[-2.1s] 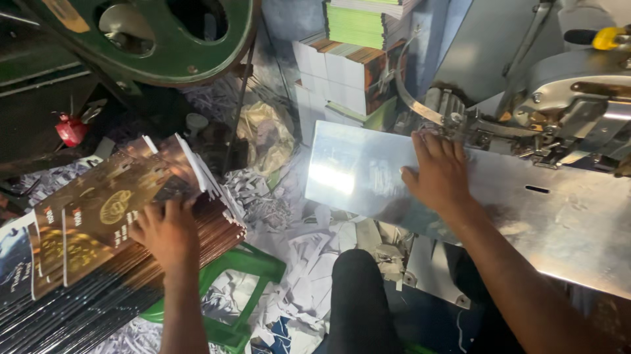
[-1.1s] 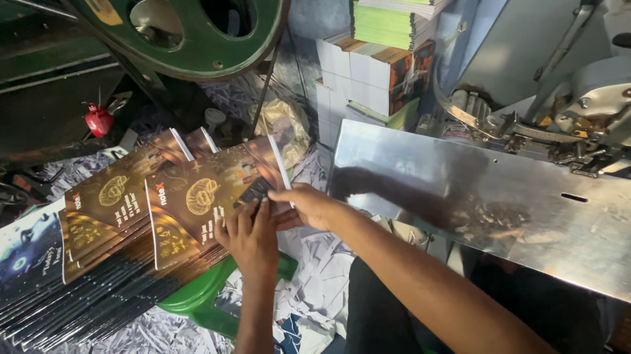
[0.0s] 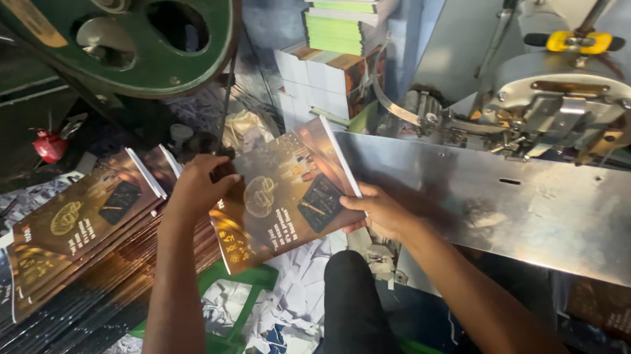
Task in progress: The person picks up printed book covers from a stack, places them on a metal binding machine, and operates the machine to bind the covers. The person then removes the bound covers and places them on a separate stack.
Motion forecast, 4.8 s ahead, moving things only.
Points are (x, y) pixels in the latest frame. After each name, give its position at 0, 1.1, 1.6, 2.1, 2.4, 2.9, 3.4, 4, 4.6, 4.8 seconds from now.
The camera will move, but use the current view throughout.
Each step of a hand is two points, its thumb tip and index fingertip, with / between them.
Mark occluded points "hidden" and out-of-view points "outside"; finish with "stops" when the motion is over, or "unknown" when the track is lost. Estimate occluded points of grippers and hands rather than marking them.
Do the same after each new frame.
brown glossy notebook: (284, 195) (315, 197) (318, 183) (299, 172) (281, 170) (300, 152) (334, 171) (362, 179) (413, 185) (426, 189)
left hand: (235, 179)/(225, 159) (253, 167)/(247, 160) (260, 209)/(267, 205) (260, 216)/(258, 206) (234, 206)/(232, 197) (211, 143)/(232, 141) (277, 135)/(276, 134) (313, 137)/(301, 141) (359, 144)/(343, 150) (371, 146)/(355, 151)
right hand: (344, 199)/(335, 192) (378, 207)/(369, 195) (384, 198)/(374, 189) (378, 192)/(385, 159) (369, 218)/(359, 202) (362, 180)/(351, 174) (394, 148)/(387, 152) (420, 153)/(433, 175) (484, 159)/(493, 176) (498, 161)/(508, 177)

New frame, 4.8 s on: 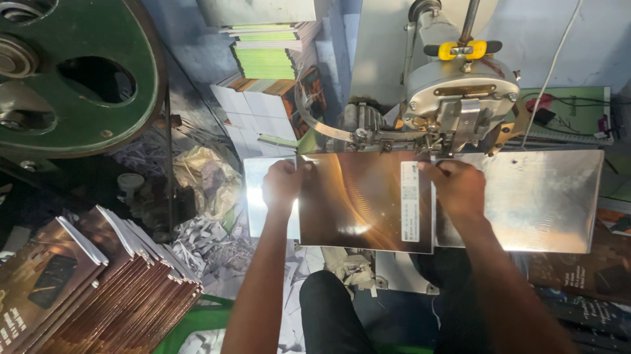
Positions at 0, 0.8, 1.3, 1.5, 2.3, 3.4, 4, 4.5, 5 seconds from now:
brown glossy notebook: (366, 201) (405, 205) (407, 205) (419, 205) (453, 204) (510, 208) (515, 207) (615, 213) outside
left hand: (309, 168)/(295, 176) (347, 168)/(333, 179) (345, 177)/(343, 165) (356, 183)/(353, 168) (382, 192)/(385, 168) (420, 192)/(435, 170) (420, 196)/(424, 173) (418, 201)/(420, 185) (416, 202)/(417, 187)
right hand: (421, 165)/(434, 177) (465, 180)/(471, 153) (466, 182)/(470, 155) (481, 180)/(488, 155) (513, 179)/(521, 153) (482, 180)/(486, 153) (510, 189)/(497, 157) (613, 181)/(599, 155) outside

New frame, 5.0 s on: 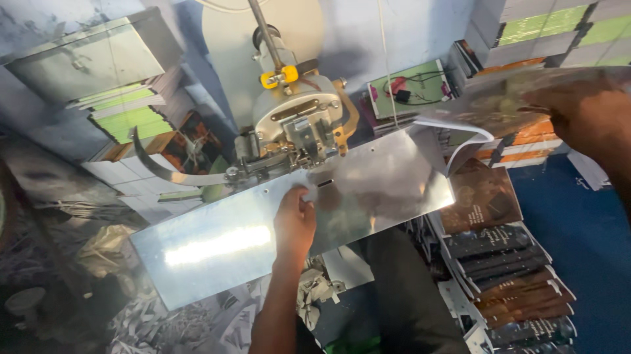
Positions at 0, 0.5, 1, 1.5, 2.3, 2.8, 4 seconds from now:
brown glossy notebook: (518, 106) (542, 120) (469, 201) stops
left hand: (310, 203)/(305, 191) (311, 204)/(305, 193) (311, 205)/(305, 196) (313, 210)/(308, 187) (280, 226)/(271, 224) (234, 244)/(222, 234) outside
right hand: (552, 110)/(529, 92) (552, 154)/(539, 140) (508, 207)/(497, 184) (456, 159)/(456, 131) (300, 220)/(291, 193) (235, 222)/(213, 198) (211, 234)/(196, 201)

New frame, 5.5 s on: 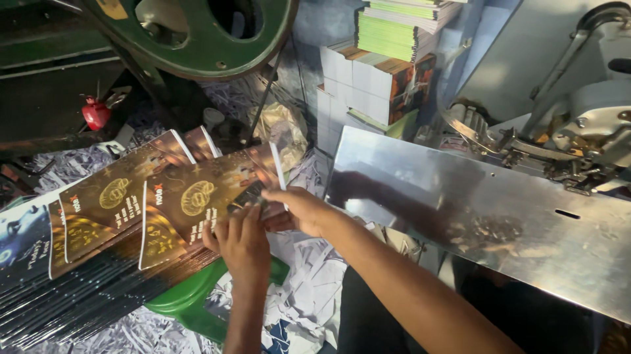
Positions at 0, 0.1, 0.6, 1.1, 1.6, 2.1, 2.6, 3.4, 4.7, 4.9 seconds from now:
brown glossy notebook: (212, 204) (215, 204) (304, 192) (414, 192) (435, 195) (446, 181) (428, 166) (431, 155) (500, 194) (519, 202)
left hand: (258, 220)/(256, 206) (264, 221)/(259, 207) (264, 194)/(253, 176) (317, 179)/(308, 149) (325, 174)/(315, 154) (320, 200)/(323, 187) (297, 205)/(297, 194) (297, 118)/(315, 122) (395, 147)/(382, 151) (409, 152)/(395, 152)
right hand: (267, 192)/(262, 203) (269, 200)/(263, 204) (349, 212)/(341, 203) (424, 217)/(413, 203) (441, 221)/(431, 205) (446, 213)/(432, 196) (435, 225)/(435, 185) (436, 169)/(428, 164) (529, 185)/(530, 206) (549, 193)/(548, 215)

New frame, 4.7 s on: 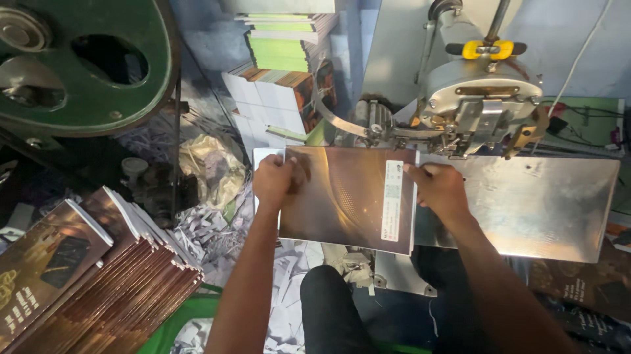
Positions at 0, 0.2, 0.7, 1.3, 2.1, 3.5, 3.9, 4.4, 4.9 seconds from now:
brown glossy notebook: (347, 197) (362, 199) (398, 201) (409, 203) (448, 208) (515, 210) stops
left hand: (292, 160)/(283, 166) (306, 162)/(295, 164) (337, 164)/(328, 168) (351, 166)/(338, 174) (383, 179)/(382, 163) (430, 186)/(434, 162) (439, 187)/(440, 168) (438, 189)/(441, 168) (448, 195)/(438, 170)
right hand: (406, 167)/(414, 185) (422, 169)/(429, 188) (462, 173)/(474, 185) (474, 180)/(482, 156) (517, 185)/(525, 160) (483, 176)/(493, 151) (491, 178)/(500, 156) (493, 180)/(498, 161) (533, 192)/(520, 156)

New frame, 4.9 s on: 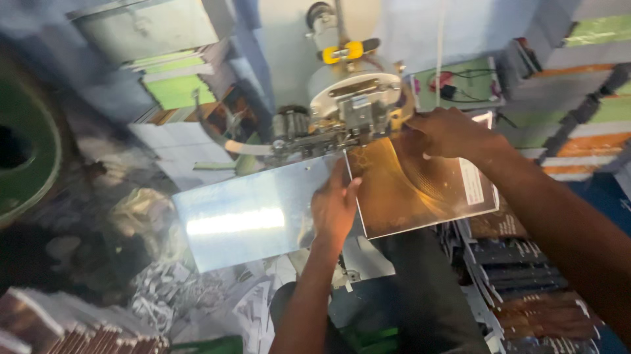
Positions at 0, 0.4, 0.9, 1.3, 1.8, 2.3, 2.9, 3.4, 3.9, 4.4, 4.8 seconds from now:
brown glossy notebook: (424, 177) (476, 170) (604, 119) (583, 162) (518, 231) (500, 230) stops
left hand: (358, 182)/(344, 162) (364, 195)/(348, 173) (365, 197)/(350, 174) (364, 199)/(347, 175) (365, 203)/(348, 174) (358, 206)/(348, 176) (329, 200)/(324, 201) (282, 213)/(281, 214) (225, 245)/(222, 239) (136, 314)/(118, 306) outside
right hand: (429, 155)/(410, 128) (489, 140)/(478, 126) outside/(612, 111) (602, 201)/(588, 175) (551, 266)/(548, 236) (535, 169)/(531, 143) (397, 186)/(387, 170) (322, 200)/(308, 187) (258, 199)/(246, 164) (254, 203)/(248, 170) (254, 202)/(248, 169)

